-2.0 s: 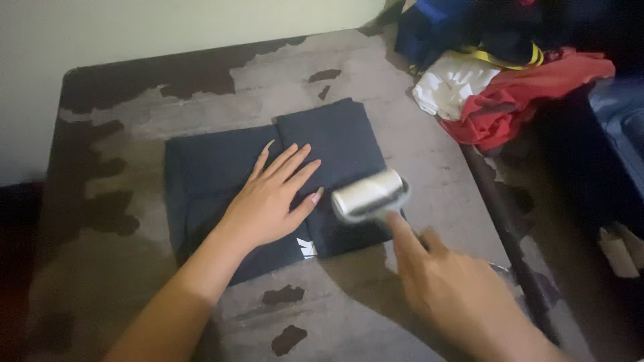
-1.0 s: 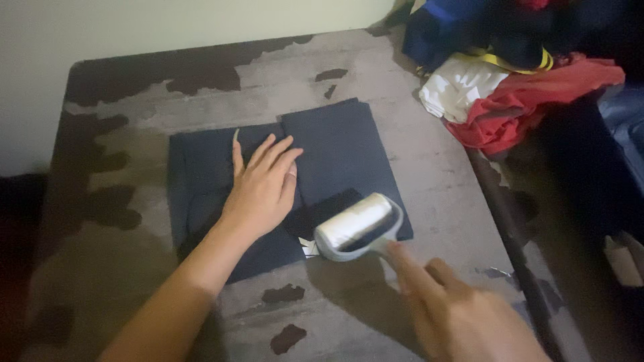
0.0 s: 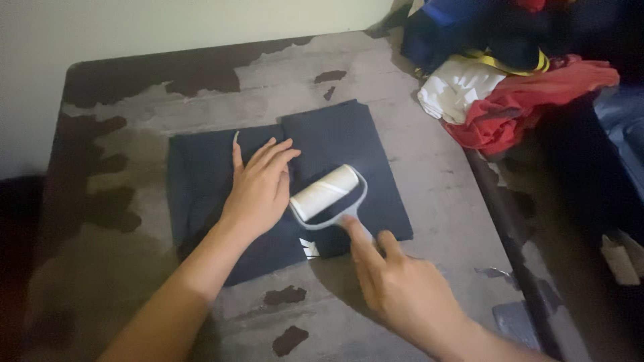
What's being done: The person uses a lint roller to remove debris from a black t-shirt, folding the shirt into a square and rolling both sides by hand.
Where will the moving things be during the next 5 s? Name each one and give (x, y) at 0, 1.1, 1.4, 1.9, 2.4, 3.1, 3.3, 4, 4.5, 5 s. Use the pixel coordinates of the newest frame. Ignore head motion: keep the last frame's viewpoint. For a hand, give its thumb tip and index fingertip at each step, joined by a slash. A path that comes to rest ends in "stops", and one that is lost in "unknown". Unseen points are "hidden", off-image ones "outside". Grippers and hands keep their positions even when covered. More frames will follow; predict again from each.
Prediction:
gray lint roller: (333, 205) (364, 244) (367, 245) (425, 119) (426, 126) (429, 118) stops
black t-shirt with white lettering: (289, 190) (289, 190) (289, 190) (289, 190) (289, 190) (292, 191) (305, 186) (334, 193) (324, 201) (321, 202)
left hand: (283, 173)/(293, 155) (277, 168)/(287, 154) (281, 170)/(287, 153) (296, 174)/(287, 153) (333, 218)/(334, 201) (390, 248)/(385, 248) (419, 252)/(415, 249) (360, 275)/(346, 229) (302, 263)/(298, 249) (291, 262)/(286, 239)
right hand: (362, 267)/(352, 212) (402, 293)/(390, 249) (410, 291)/(394, 250) (426, 150)/(427, 126) (419, 153)/(429, 126) (358, 125)/(378, 145) (375, 125)/(392, 143) (334, 119)/(324, 74) (269, 154)/(267, 121) (309, 178)/(309, 141)

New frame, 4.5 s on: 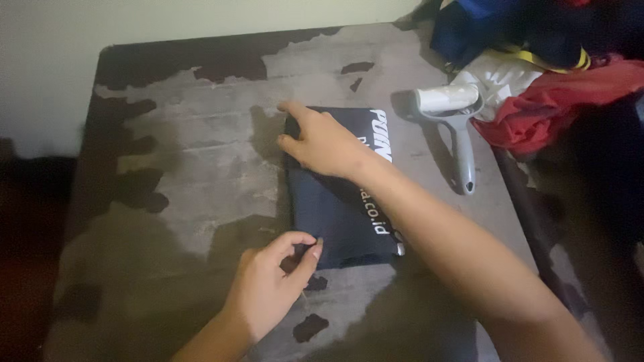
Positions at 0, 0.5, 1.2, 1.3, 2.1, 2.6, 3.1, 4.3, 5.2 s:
gray lint roller: (452, 113) (452, 113) (452, 113) (452, 113) (450, 111) (390, 116) (380, 110) (388, 123) (348, 113)
black t-shirt with white lettering: (340, 193) (337, 193) (337, 187) (338, 186) (342, 184) (345, 180) (338, 181) stops
left hand: (316, 254)/(311, 240) (305, 252)/(301, 229) (326, 159)/(315, 127) (328, 154)/(312, 122) (390, 214)/(372, 163) (361, 197)/(356, 158) (360, 200)/(355, 157) (312, 154)/(298, 124) (293, 148)/(274, 115)
right hand: (287, 144)/(285, 110) (325, 169)/(327, 132) (326, 268)/(324, 201) (332, 267)/(324, 203) (447, 160)/(470, 118) (404, 150)/(402, 120) (395, 145)/(393, 126) (408, 167)/(407, 139) (361, 163)/(361, 124)

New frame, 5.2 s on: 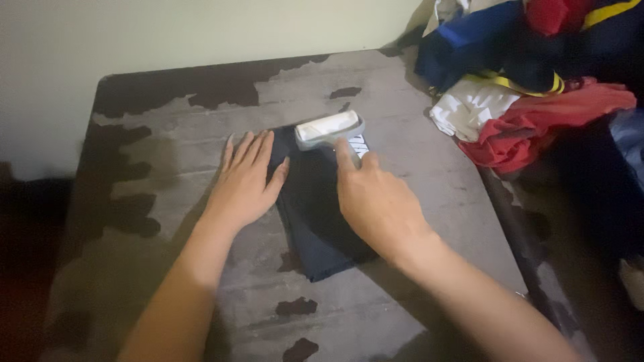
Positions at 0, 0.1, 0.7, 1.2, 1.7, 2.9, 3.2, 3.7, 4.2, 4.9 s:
gray lint roller: (332, 136) (334, 143) (326, 130) (337, 150) (335, 148) (296, 140) (295, 137) (308, 161) (312, 164) (394, 194)
left hand: (285, 165)/(267, 133) (286, 165)/(266, 133) (286, 168)/(269, 135) (286, 166)/(268, 134) (282, 163)/(271, 136) (234, 131)/(250, 122) (239, 134)/(250, 124) (238, 133)/(250, 124) (245, 135)/(253, 124) (342, 237)/(320, 155)
right hand: (350, 180)/(349, 142) (351, 186)/(352, 150) (340, 168)/(342, 132) (356, 190)/(357, 153) (354, 188)/(358, 153) (312, 185)/(310, 143) (309, 183)/(310, 143) (326, 205)/(328, 163) (335, 203)/(333, 166) (440, 243)/(427, 196)

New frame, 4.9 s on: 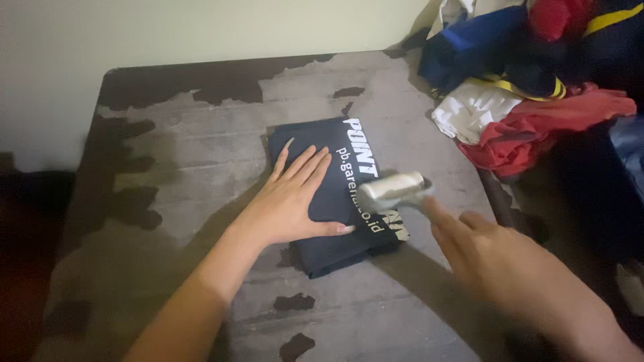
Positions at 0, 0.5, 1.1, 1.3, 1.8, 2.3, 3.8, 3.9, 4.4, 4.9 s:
gray lint roller: (399, 196) (391, 185) (383, 158) (380, 158) (389, 181) (371, 200) (345, 160) (350, 169) (361, 198) (331, 215)
left hand: (345, 237)/(325, 156) (345, 242)/(324, 155) (346, 241)/(323, 158) (344, 242)/(320, 157) (345, 241)/(321, 156) (297, 163)/(293, 142) (295, 166)/(292, 142) (295, 165)/(293, 142) (295, 163)/(292, 141) (276, 144)/(278, 136)
right hand: (443, 245)/(431, 199) (432, 243)/(418, 193) (411, 212)/(405, 171) (410, 209)/(405, 161) (422, 239)/(415, 179) (413, 269)/(404, 212) (367, 209)/(364, 166) (374, 228)/(370, 183) (387, 258)/(386, 203) (367, 285)/(356, 222)

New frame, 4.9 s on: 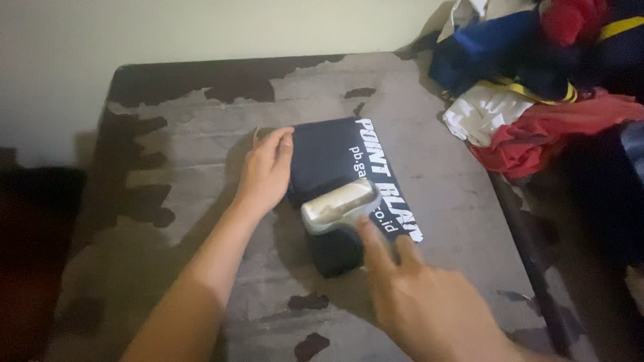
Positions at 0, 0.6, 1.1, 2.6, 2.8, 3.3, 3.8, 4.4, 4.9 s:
gray lint roller: (344, 211) (328, 186) (321, 174) (411, 142) (418, 141) (380, 142) (402, 172) (407, 180) (389, 141)
black t-shirt with white lettering: (347, 188) (347, 188) (347, 188) (343, 178) (330, 143) (327, 142) (333, 146) stops
left hand: (288, 140)/(290, 132) (271, 128)/(283, 124) (264, 127)/(279, 123) (372, 247)/(389, 209) (360, 200)/(368, 167) (364, 220)/(360, 207) (329, 177)/(327, 158) (344, 210)/(323, 148) (344, 210)/(322, 146)
right hand: (381, 281)/(370, 218) (353, 253)/(341, 194) (346, 236)/(334, 179) (449, 190)/(452, 156) (457, 189)/(463, 158) (412, 189)/(409, 152) (434, 225)/(430, 175) (440, 245)/(432, 185) (410, 189)/(411, 154)

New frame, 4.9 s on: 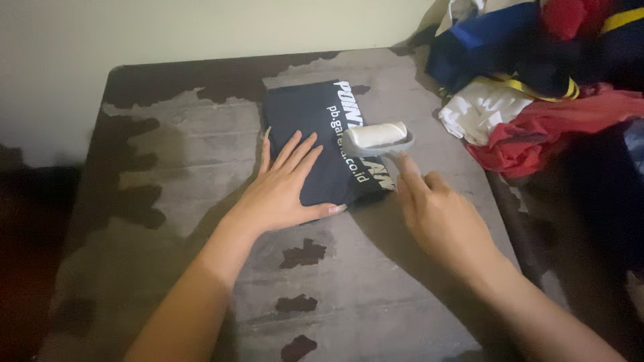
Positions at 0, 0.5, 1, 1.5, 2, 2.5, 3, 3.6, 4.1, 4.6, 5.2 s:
gray lint roller: (381, 144) (392, 171) (403, 183) (364, 189) (360, 185) (357, 174) (361, 182) (367, 197) (337, 195) (320, 192) (309, 177)
left hand: (336, 213)/(315, 147) (338, 205)/(317, 149) (336, 212)/(318, 149) (307, 163)/(308, 146) (306, 167)/(307, 143) (305, 176)/(306, 139) (306, 172)/(305, 142) (304, 169)/(306, 141) (270, 139)/(272, 125) (263, 132)/(264, 119) (252, 124)/(256, 118)
right hand: (402, 193)/(404, 157) (425, 221)/(422, 172) (442, 244)/(440, 194) (394, 249)/(392, 196) (386, 251)/(382, 192) (378, 233)/(376, 179) (387, 238)/(384, 188) (397, 254)/(395, 203) (372, 263)/(367, 202) (356, 263)/(344, 198) (341, 238)/(329, 184)

